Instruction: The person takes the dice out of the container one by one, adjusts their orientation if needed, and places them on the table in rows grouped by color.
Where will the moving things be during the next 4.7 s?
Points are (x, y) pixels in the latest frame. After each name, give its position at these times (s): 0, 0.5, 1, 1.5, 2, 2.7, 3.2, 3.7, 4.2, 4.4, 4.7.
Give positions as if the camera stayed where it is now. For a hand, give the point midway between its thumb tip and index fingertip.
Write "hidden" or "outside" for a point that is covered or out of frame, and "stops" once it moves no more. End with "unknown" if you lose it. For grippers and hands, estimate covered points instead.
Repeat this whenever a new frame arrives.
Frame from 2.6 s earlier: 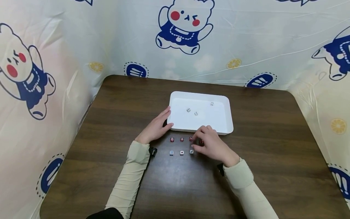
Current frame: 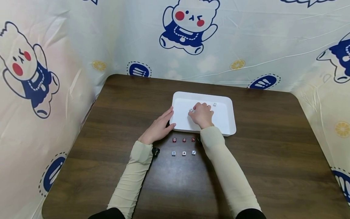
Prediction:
white die: (191, 110) (191, 110) (191, 110) (191, 110) (192, 111) (195, 110) (195, 111) (197, 110) (199, 110) stops
right hand: (187, 112) (187, 112) (187, 112) (187, 112) (188, 113) (192, 112) (191, 111) (193, 111) (195, 112) stops

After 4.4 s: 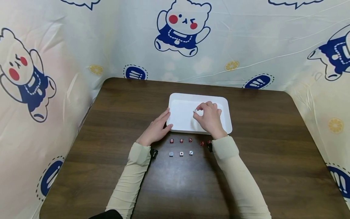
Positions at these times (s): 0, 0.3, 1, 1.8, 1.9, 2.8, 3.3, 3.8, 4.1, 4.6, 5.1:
white die: (195, 111) (196, 111) (200, 118) (202, 125) (203, 127) (204, 139) (203, 144) (203, 150) (203, 151) stops
right hand: (191, 113) (192, 113) (196, 119) (199, 128) (199, 129) (200, 142) (199, 147) (199, 153) (199, 155) stops

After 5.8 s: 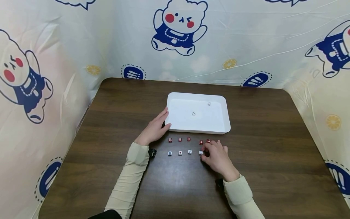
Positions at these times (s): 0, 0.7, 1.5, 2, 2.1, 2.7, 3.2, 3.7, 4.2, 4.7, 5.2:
right hand: (197, 155) (201, 148) (200, 125) (195, 117) (194, 117) (191, 114) stops

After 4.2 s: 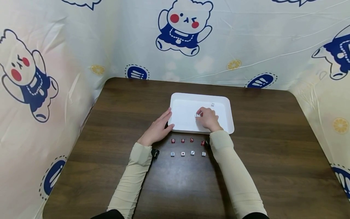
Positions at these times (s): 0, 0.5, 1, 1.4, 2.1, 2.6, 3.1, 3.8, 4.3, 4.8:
white die: (197, 115) (197, 116) (199, 116) (199, 116) (201, 117) (202, 118) (203, 118) (205, 123) (208, 128) (212, 133)

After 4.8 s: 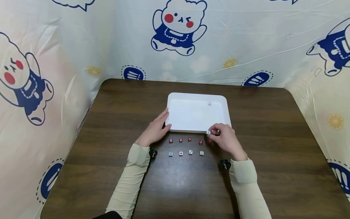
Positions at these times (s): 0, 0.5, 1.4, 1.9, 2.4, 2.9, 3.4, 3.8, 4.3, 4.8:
white die: (208, 132) (209, 135) (211, 149) stops
right hand: (204, 134) (206, 138) (208, 151) (208, 153) (208, 153) (211, 151) (227, 124) (226, 108) (215, 103) (208, 102)

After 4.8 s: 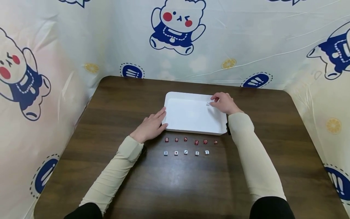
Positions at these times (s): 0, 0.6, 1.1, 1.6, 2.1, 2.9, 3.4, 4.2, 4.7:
right hand: (206, 102) (205, 104) (204, 104) (204, 105) (203, 106) (204, 105) (206, 105) (207, 108) (207, 111)

